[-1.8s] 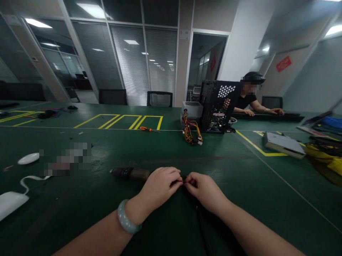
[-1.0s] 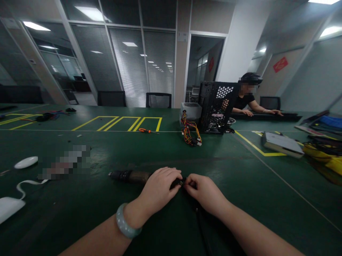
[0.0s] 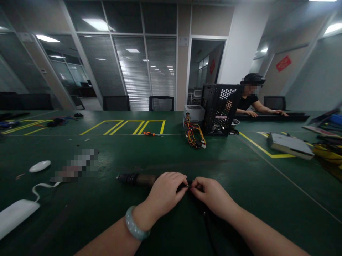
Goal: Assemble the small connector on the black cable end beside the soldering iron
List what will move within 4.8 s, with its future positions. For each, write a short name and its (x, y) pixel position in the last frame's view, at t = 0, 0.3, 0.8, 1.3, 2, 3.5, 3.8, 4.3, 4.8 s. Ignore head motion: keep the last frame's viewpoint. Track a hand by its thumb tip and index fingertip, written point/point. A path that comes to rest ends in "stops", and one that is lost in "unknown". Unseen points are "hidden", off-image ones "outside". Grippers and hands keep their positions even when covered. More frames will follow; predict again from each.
left hand: (185, 189)/(187, 186) (185, 189)/(188, 186) (185, 189)/(188, 185) (185, 189)/(188, 184) (187, 190)/(187, 186) (188, 189)/(187, 186) (189, 189)/(188, 186) (189, 190)/(189, 184) (176, 172)/(178, 166)

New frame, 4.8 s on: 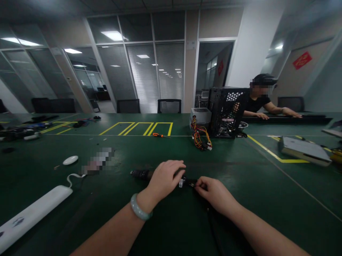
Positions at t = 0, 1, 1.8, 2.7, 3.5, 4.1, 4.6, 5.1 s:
small black connector: (193, 185) (192, 185) (193, 184) (194, 184) (195, 178) (196, 181) stops
left hand: (181, 170)/(184, 165) (155, 160)/(150, 150) (187, 188)/(193, 181) (190, 186)/(191, 182) (191, 186)/(192, 182) (192, 185)/(193, 182) (191, 186)/(193, 184) (190, 185)/(192, 180)
right hand: (198, 188)/(197, 190) (198, 188)/(197, 190) (199, 186)/(197, 188) (198, 187)/(197, 188) (198, 180)/(197, 182) (199, 186)/(198, 187) (198, 190)/(196, 187) (199, 186)/(199, 189)

